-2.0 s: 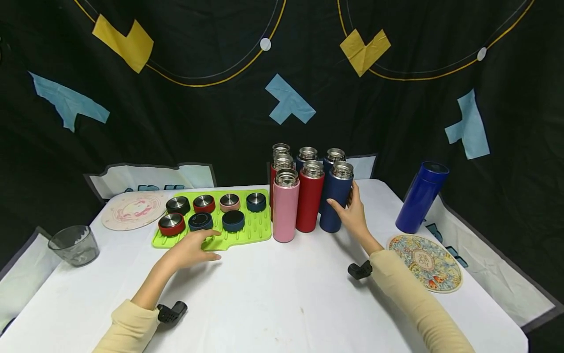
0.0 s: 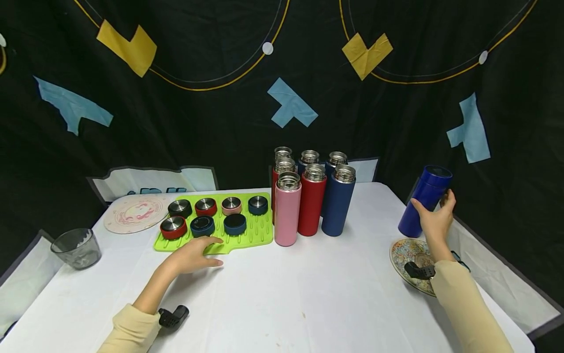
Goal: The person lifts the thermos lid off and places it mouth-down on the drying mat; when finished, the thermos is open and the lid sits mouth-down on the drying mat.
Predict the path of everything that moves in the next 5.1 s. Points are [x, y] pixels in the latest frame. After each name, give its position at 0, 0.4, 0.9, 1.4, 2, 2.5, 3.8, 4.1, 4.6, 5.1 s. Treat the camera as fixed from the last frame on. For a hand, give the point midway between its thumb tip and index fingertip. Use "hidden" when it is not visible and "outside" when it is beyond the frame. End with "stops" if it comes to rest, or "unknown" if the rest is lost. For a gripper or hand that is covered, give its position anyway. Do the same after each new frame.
glossy royal blue thermos body: [423, 205] [423, 205] [423, 203] [399, 206] [337, 222] [298, 222] [307, 216] [307, 213] [310, 208] [309, 208]
glossy royal blue thermos lid: [436, 176] [436, 176] [433, 171] [411, 169] [328, 190] [267, 198] [265, 212] [263, 206] [261, 200] [258, 204]
left hand: [218, 251] [218, 252] [220, 245] [238, 225] [258, 202] [256, 200] [259, 212] [257, 207] [255, 199] [255, 202]
right hand: [424, 193] [419, 195] [417, 191] [392, 196] [327, 215] [284, 218] [290, 217] [288, 215] [285, 211] [282, 212]

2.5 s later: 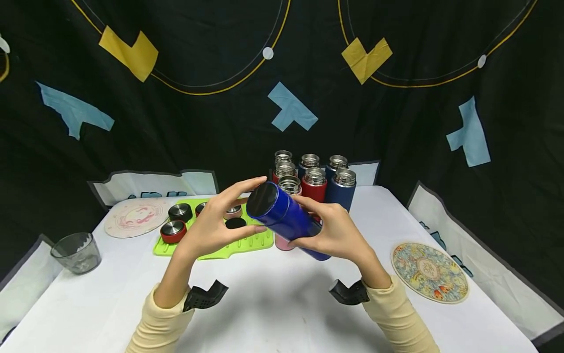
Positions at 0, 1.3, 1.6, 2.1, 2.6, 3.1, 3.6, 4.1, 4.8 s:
glossy royal blue thermos body: [298, 227] [307, 220] [307, 217] [310, 212] [309, 212] [309, 217] [309, 214] [304, 227] [302, 223]
glossy royal blue thermos lid: [267, 202] [265, 216] [263, 210] [262, 204] [259, 208] [258, 215] [257, 211] [261, 219] [256, 215]
left hand: [257, 204] [259, 215] [257, 210] [255, 203] [255, 206] [259, 215] [256, 207] [260, 219] [256, 214]

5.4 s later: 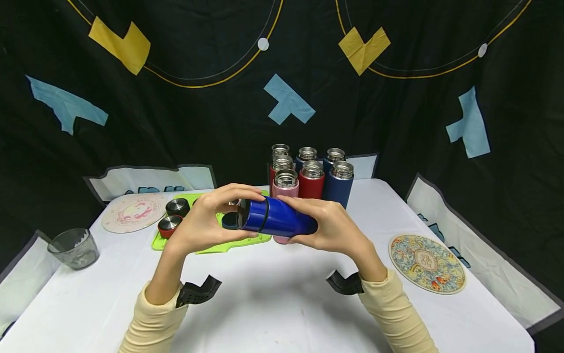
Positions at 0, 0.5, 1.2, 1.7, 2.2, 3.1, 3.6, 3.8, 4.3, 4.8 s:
glossy royal blue thermos body: [299, 220] [307, 213] [307, 212] [303, 213] [302, 211] [317, 206] [344, 204] [355, 205] [373, 196] [378, 190]
glossy royal blue thermos lid: [252, 214] [255, 207] [255, 206] [256, 207] [251, 198] [243, 208] [249, 209] [251, 211] [258, 214] [260, 220]
left hand: [251, 217] [252, 204] [250, 202] [252, 208] [245, 196] [242, 206] [249, 210] [251, 211] [256, 214] [258, 219]
right hand: [278, 221] [281, 213] [282, 213] [283, 214] [284, 211] [307, 201] [335, 197] [348, 197] [368, 187] [373, 180]

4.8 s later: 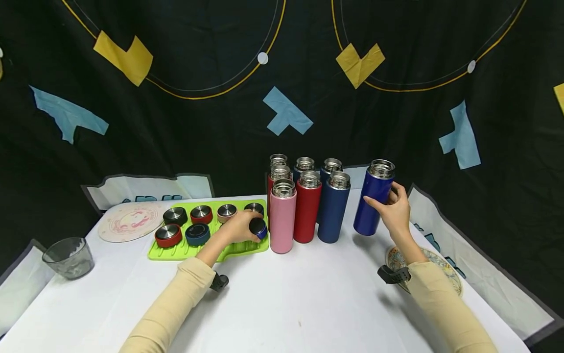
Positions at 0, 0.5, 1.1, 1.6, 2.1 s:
glossy royal blue thermos body: [374, 198] [362, 196] [358, 199] stops
left hand: [255, 227] [256, 229] [256, 229] [254, 223] [240, 223]
right hand: [369, 188] [358, 187] [353, 190] [352, 193] [356, 198]

